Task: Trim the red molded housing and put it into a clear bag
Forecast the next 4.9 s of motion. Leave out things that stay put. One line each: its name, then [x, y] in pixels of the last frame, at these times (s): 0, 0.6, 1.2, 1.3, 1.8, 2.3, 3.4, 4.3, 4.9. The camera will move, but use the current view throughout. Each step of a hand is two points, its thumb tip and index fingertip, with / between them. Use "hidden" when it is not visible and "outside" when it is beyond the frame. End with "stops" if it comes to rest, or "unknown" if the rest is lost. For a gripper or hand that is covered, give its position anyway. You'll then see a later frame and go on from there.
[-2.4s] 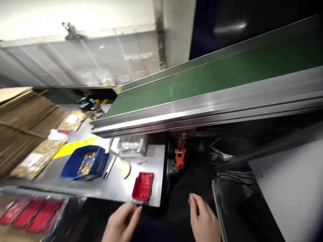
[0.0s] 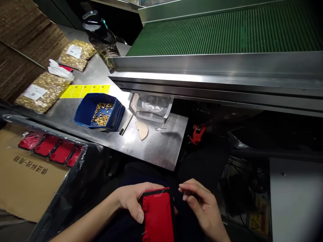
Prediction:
red and black molded housing: [158, 217] [157, 216] [157, 212] [161, 198] [176, 172] [156, 184] [145, 190] [146, 193] [146, 195]
small metal nail clipper: [160, 130] [160, 130] [160, 130] [160, 130] [160, 130] [160, 130] [164, 139] [147, 181] [147, 181]
left hand: [139, 229]/[173, 203] [138, 223]/[171, 202] [139, 217]/[168, 195] [147, 202]/[167, 184] [159, 179]/[161, 161] [145, 152]/[165, 158] [135, 181]/[154, 165] [147, 201]/[159, 169] [148, 205]/[160, 169]
right hand: [187, 198]/[179, 188] [186, 199]/[178, 193] [184, 182]/[178, 179] [176, 198]/[172, 182] [189, 168]/[174, 164] [173, 179]/[161, 170] [165, 143]/[166, 141] [153, 189]/[148, 179] [154, 188]/[148, 181]

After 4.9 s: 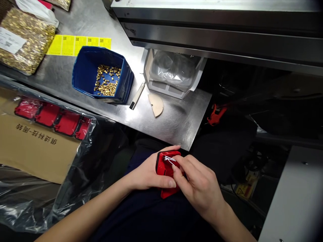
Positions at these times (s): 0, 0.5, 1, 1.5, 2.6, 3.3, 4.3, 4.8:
red and black molded housing: [169, 173] [165, 179] [165, 186] [166, 186] [169, 170] [183, 169] [179, 160] [180, 160]
small metal nail clipper: [171, 161] [184, 139] [172, 164] [174, 165] [182, 118] stops
left hand: [176, 187]/[181, 148] [161, 176]/[178, 150] [170, 189]/[187, 172] [175, 189]/[185, 181] [164, 145]/[172, 150] [183, 164]/[189, 154] [178, 142]/[182, 147] [180, 148]/[184, 149]
right hand: [178, 168]/[170, 160] [188, 143]/[186, 137] [183, 177]/[173, 162] [187, 179]/[176, 163] [178, 192]/[175, 182] [185, 165]/[182, 177] [177, 172]/[177, 174] [178, 163]/[175, 162]

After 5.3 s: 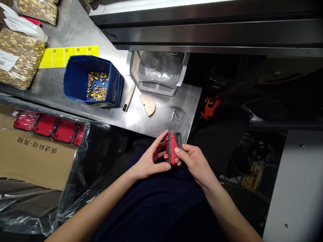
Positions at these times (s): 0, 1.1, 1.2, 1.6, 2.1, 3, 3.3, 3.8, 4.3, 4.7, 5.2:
red and black molded housing: [174, 149] [167, 149] [168, 149] [172, 148] [158, 153] [134, 175] [136, 176] [136, 177] [136, 173] [146, 164] [173, 167]
left hand: [172, 167]/[170, 133] [156, 137]/[167, 134] [157, 138]/[167, 135] [166, 148]/[166, 135] [147, 137]/[161, 134] [124, 149]/[145, 148] [126, 149]/[146, 149] [127, 149]/[149, 149] [130, 148]/[148, 146] [135, 145]/[153, 144] [156, 165]/[164, 155]
right hand: [173, 148]/[169, 154] [164, 163]/[166, 156] [166, 164]/[167, 155] [174, 161]/[172, 156] [158, 166]/[155, 148] [144, 112]/[143, 111] [144, 118]/[143, 118] [148, 112]/[147, 108] [140, 161]/[133, 161] [140, 191]/[140, 186] [182, 148]/[176, 154]

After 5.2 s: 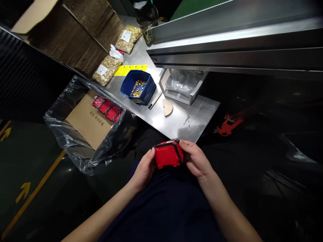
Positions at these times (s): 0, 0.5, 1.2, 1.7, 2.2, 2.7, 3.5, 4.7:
red and black molded housing: [168, 155] [157, 170] [135, 157] [138, 160] [142, 163] [143, 162] stops
beige half-round pad: [168, 108] [168, 108] [168, 109] [144, 163] [150, 167] [153, 164] [148, 165] [154, 168]
left hand: [156, 147]/[165, 145] [148, 150]/[161, 148] [132, 142]/[145, 142] [140, 140]/[151, 147] [146, 144]/[154, 151] stops

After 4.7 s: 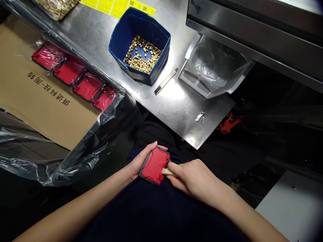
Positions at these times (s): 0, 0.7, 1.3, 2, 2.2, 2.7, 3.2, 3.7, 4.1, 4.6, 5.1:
red and black molded housing: [154, 165] [154, 165] [150, 156] [155, 143] [155, 144] [157, 149] [171, 159] [157, 148] [160, 152] [193, 135] [195, 131]
beige half-round pad: [168, 172] [164, 160] [181, 103] [181, 103] [181, 103] [181, 103] [181, 103] [181, 103] [181, 103] [181, 103] hidden
orange air blow gun: [230, 123] [230, 123] [230, 123] [226, 124] [222, 142] [181, 158] [194, 157] [227, 143] [221, 122] [228, 120] [228, 120]
left hand: [157, 141]/[166, 149] [157, 141]/[166, 149] [145, 133]/[160, 137] [150, 128]/[162, 128] [150, 132]/[157, 128] [151, 143]/[157, 130] [160, 161]/[184, 142] [158, 138]/[159, 130] [162, 140]/[162, 133] [201, 122]/[194, 124] [202, 101]/[201, 97]
right hand: [169, 175]/[173, 175] [163, 168]/[169, 169] [190, 104]/[193, 99] [233, 129]/[225, 120] [230, 143]/[219, 136] [192, 165]/[192, 163] [213, 166]/[215, 164] [227, 144]/[224, 135] [225, 121]/[224, 114] [238, 131]/[240, 121] [239, 149]/[236, 146]

